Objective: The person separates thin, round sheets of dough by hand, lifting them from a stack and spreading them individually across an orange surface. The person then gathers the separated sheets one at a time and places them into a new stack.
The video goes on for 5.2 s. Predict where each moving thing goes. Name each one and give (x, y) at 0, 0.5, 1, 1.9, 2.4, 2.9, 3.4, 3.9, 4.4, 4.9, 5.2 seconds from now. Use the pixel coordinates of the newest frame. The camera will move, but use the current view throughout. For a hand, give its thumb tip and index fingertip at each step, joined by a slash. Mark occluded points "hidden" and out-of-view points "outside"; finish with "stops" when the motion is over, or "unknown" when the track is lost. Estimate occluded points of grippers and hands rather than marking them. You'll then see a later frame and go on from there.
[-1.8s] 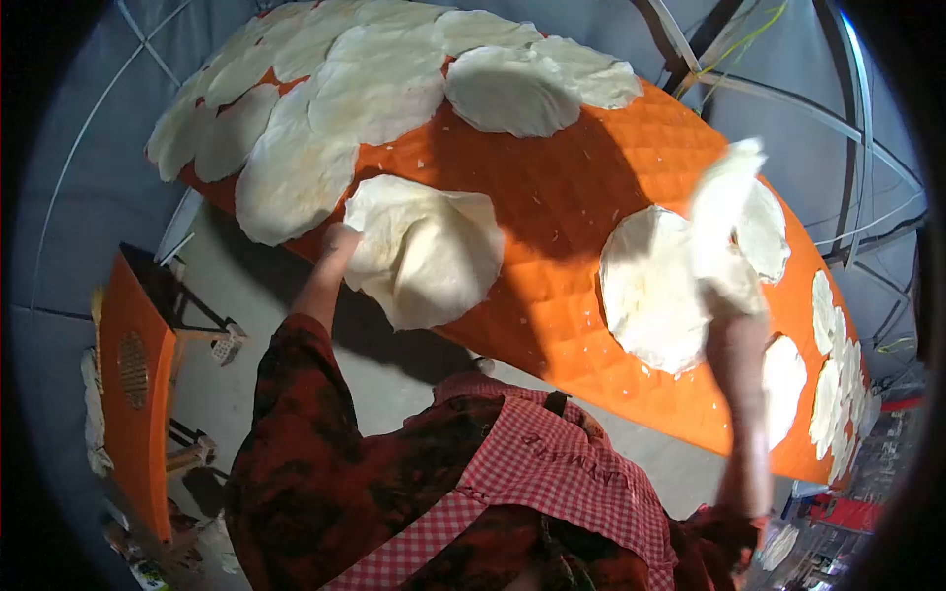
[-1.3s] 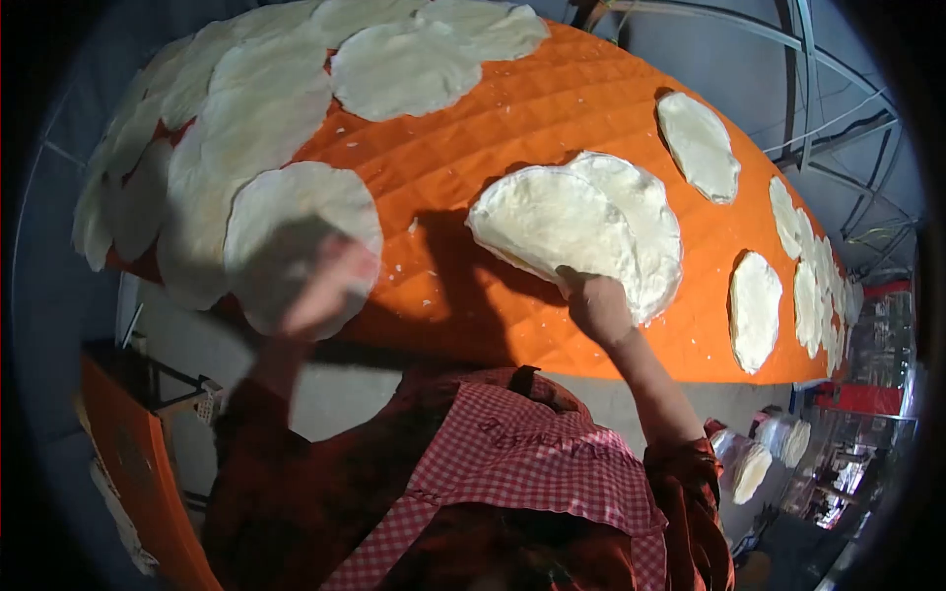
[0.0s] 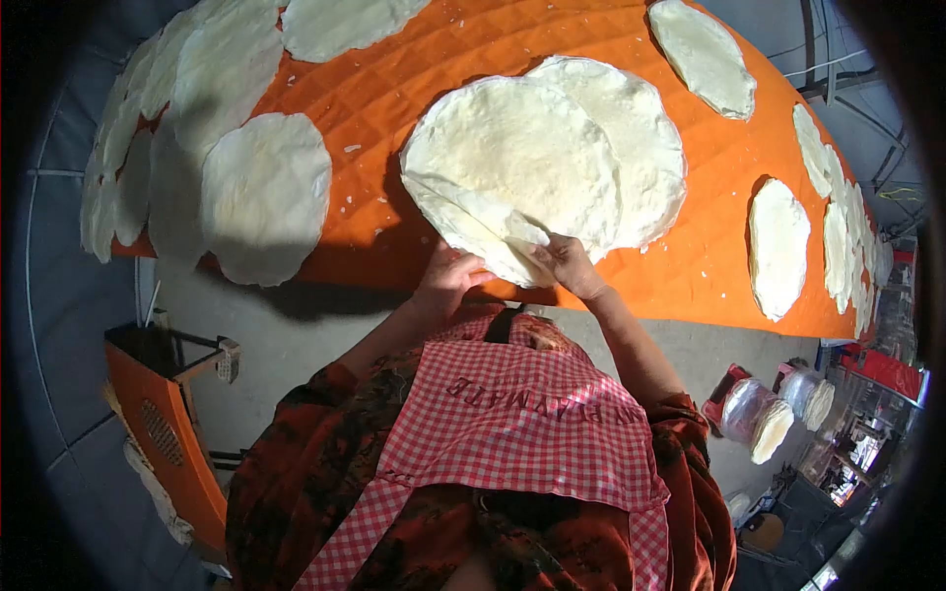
stack of round dough sheets: (510, 177) (512, 177) (514, 179) (511, 175) (489, 196) (494, 183) stops
thin round dough sheet: hidden hidden hidden (483, 215) (568, 148) (596, 102) outside outside outside stops
left hand: (482, 260)/(480, 226) (490, 248)/(478, 225) (471, 236)/(472, 223) (491, 234)/(475, 218) (479, 224)/(460, 185) (406, 201)/(403, 199) (419, 242)/(386, 247) (445, 254)/(431, 255) (468, 249)/(460, 227) (443, 230)/(451, 214) (442, 225)/(453, 209)
right hand: (529, 253)/(529, 252) (527, 261)/(528, 244) (529, 254)/(533, 252) (518, 239)/(513, 213) (589, 98)/(566, 86) (665, 86)/(660, 87) unknown

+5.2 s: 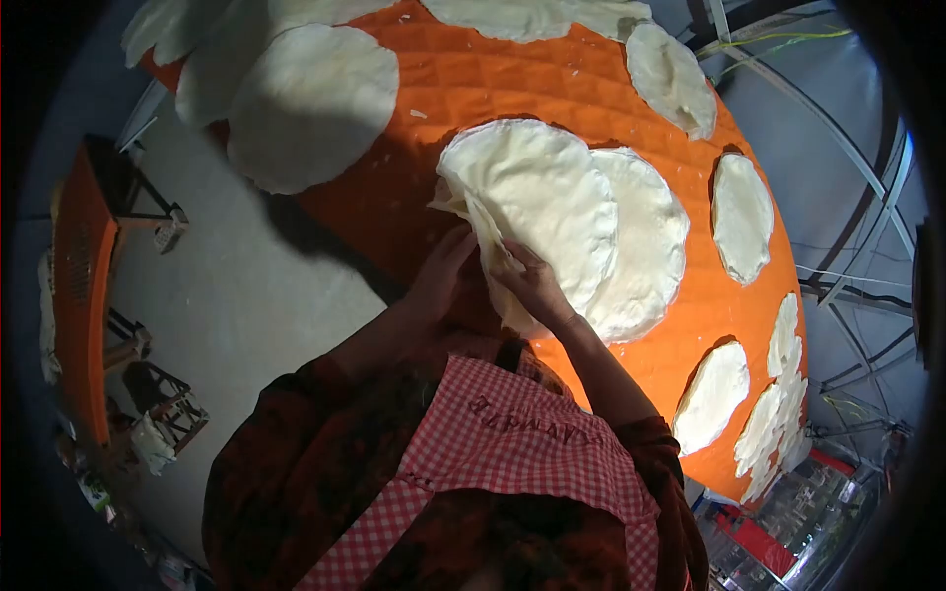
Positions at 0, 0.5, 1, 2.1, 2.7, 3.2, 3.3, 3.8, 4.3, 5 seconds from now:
stack of round dough sheets: (528, 222) (525, 221) (511, 232) (513, 222) stops
thin round dough sheet: (671, 80) (671, 80) (671, 80) (671, 80) (674, 84) (693, 68) (689, 83) stops
thin round dough sheet: (491, 244) (506, 230) (769, 121) (606, 57) (578, 66) (578, 66) (578, 66) (619, 46) (607, 64) (601, 71)
left hand: (470, 236)/(483, 227) (470, 244)/(469, 228) (439, 244)/(440, 235) (457, 190)/(443, 177) (401, 204)/(389, 202) (413, 179)/(406, 179) (443, 120)/(435, 119) (558, 50)/(555, 56) (529, 94)/(531, 94) (431, 229)/(429, 228)
right hand: (496, 271)/(498, 246) (518, 255)/(518, 233) (773, 98)/(768, 91) (593, 92)/(591, 89) (688, 127)/(693, 129) (664, 105)/(669, 111) (656, 114)/(659, 124) (694, 32)/(685, 29) (653, 125)/(664, 117) (437, 274)/(453, 234)

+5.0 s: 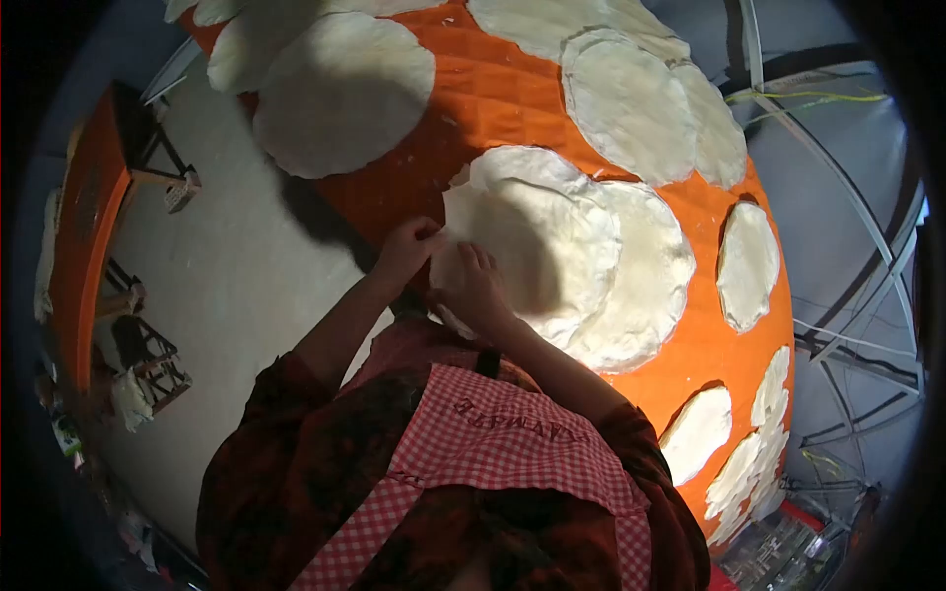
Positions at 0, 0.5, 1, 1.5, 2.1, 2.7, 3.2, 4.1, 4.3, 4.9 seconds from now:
stack of round dough sheets: (526, 244) (529, 250) (523, 248) (526, 244) (524, 242) (609, 250) (608, 220) (474, 49) stops
stack of round dough sheets: (633, 275) (633, 275) (633, 275) (633, 275) (633, 275) (633, 275) (633, 275) (633, 275) (616, 277) (630, 356)
left hand: (444, 237)/(442, 235) (465, 241)/(460, 236) (452, 246)/(457, 236) (448, 243)/(455, 234) (471, 261)/(481, 255) (507, 237)/(501, 167) (500, 122)/(497, 111) (537, 290)/(534, 287) (560, 288)/(554, 289) (601, 372)/(600, 365)
right hand: (443, 282)/(465, 245) (476, 241)/(482, 237) (500, 247)/(502, 231) (704, 205)/(690, 189) (496, 302)/(500, 281) (701, 369)/(691, 337) (737, 215)/(738, 193) (568, 356)/(598, 329) (569, 343)/(593, 324) (679, 439)/(680, 423)

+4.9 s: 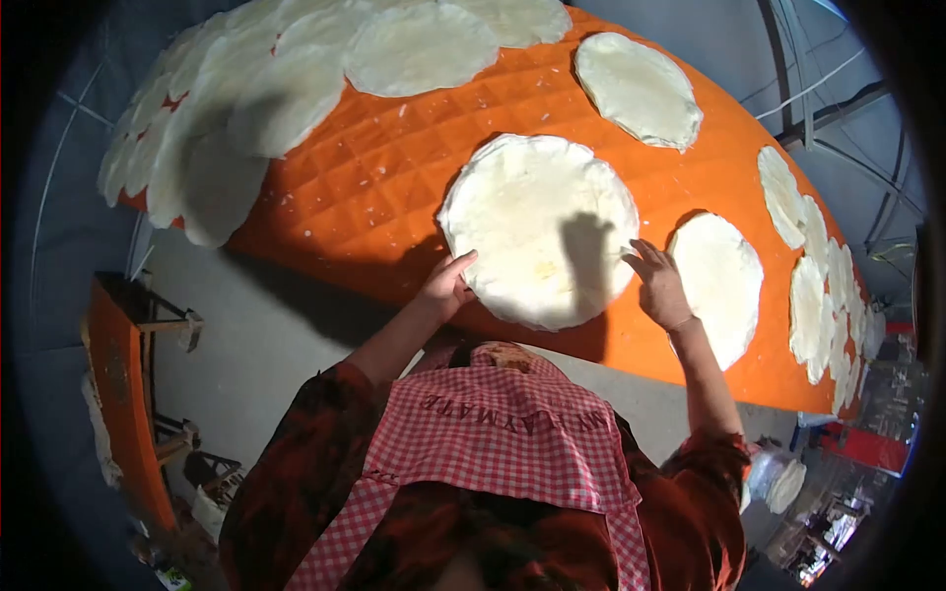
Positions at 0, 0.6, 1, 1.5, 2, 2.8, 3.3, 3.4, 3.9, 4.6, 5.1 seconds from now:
stack of round dough sheets: (540, 230) (501, 213) (532, 217) (547, 221) (530, 213) (539, 217) (535, 226) (533, 226) (528, 227) stops
thin round dough sheet: hidden hidden hidden hidden hidden (529, 211) (707, 150) (746, 129) (435, 95) (309, 202) (309, 202)
left hand: (470, 248)/(482, 247) (470, 248)/(483, 248) (467, 253)/(468, 248) (457, 227)/(452, 217) (459, 225)/(493, 225) (493, 234)/(500, 236) (464, 248)/(468, 245) (466, 248)/(470, 243) (340, 214)/(382, 207) (397, 285)/(401, 273) (458, 265)/(453, 261)
right hand: (645, 276)/(629, 256) (490, 253)/(497, 239) (602, 190)/(593, 192) (694, 119)/(688, 111) (494, 269)/(503, 236) (511, 236)/(522, 224) (743, 103)/(739, 106) (744, 72)/(740, 71) (370, 4)/(371, 2) (462, 256)/(457, 239) (467, 274)/(473, 266)

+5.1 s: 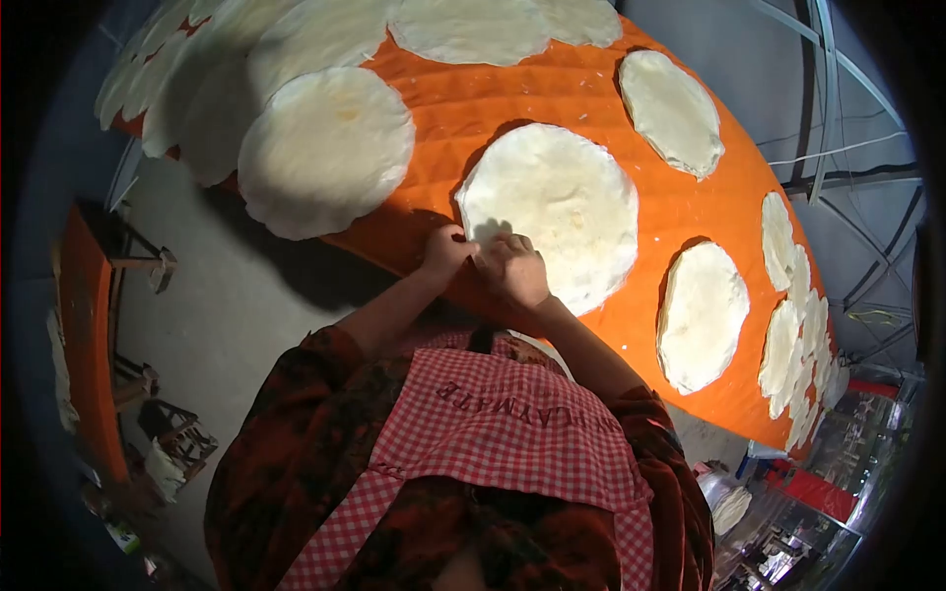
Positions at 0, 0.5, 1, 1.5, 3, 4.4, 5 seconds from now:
stack of round dough sheets: (548, 217) (553, 218) (554, 217) (566, 186) (625, 199) (574, 64) (574, 64)
stack of round dough sheets: (671, 112) (671, 112) (671, 112) (671, 112) (671, 112) (685, 112) (643, 238)
left hand: (475, 246)/(470, 241) (487, 235)/(490, 223) (496, 236)/(490, 219) (466, 234)/(472, 236) (676, 147)/(678, 140) (610, 222)/(612, 215) (608, 250)/(619, 241)
right hand: (488, 258)/(496, 250) (514, 247)/(513, 245) (505, 231)/(508, 227) (683, 179)/(683, 181) (621, 337)/(626, 319) (691, 136)/(689, 137) (626, 317)/(627, 306)

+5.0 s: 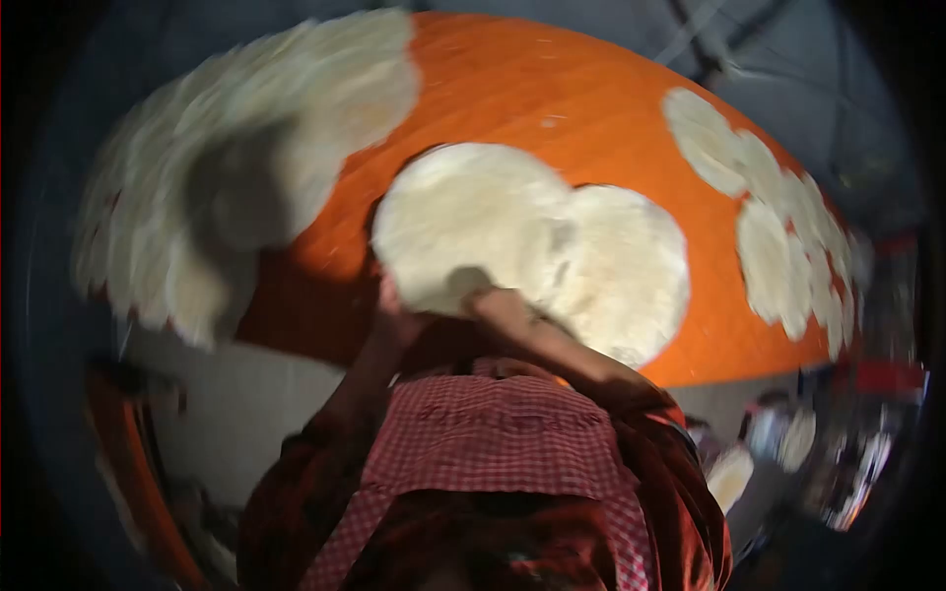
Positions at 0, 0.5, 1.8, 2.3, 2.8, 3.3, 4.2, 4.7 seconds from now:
stack of round dough sheets: (473, 229) (476, 237) (471, 232) (473, 236) (454, 222) (455, 226) (461, 232) (469, 233)
thin round dough sheet: hidden hidden hidden hidden hidden hidden (438, 234) (597, 48)
left hand: (392, 272)/(418, 253) (410, 266)/(424, 250) (417, 275)/(421, 259) (421, 284)/(419, 270) (394, 277)/(382, 265) (389, 251)/(419, 246) (414, 264)/(424, 262) (402, 267)/(406, 263)
right hand: (473, 323)/(476, 309) (445, 285)/(446, 271) (435, 301)/(437, 286) (472, 231)/(471, 228) (544, 41)/(539, 37) (447, 300)/(443, 266) (434, 250)/(441, 236) (658, 21)/(664, 21)

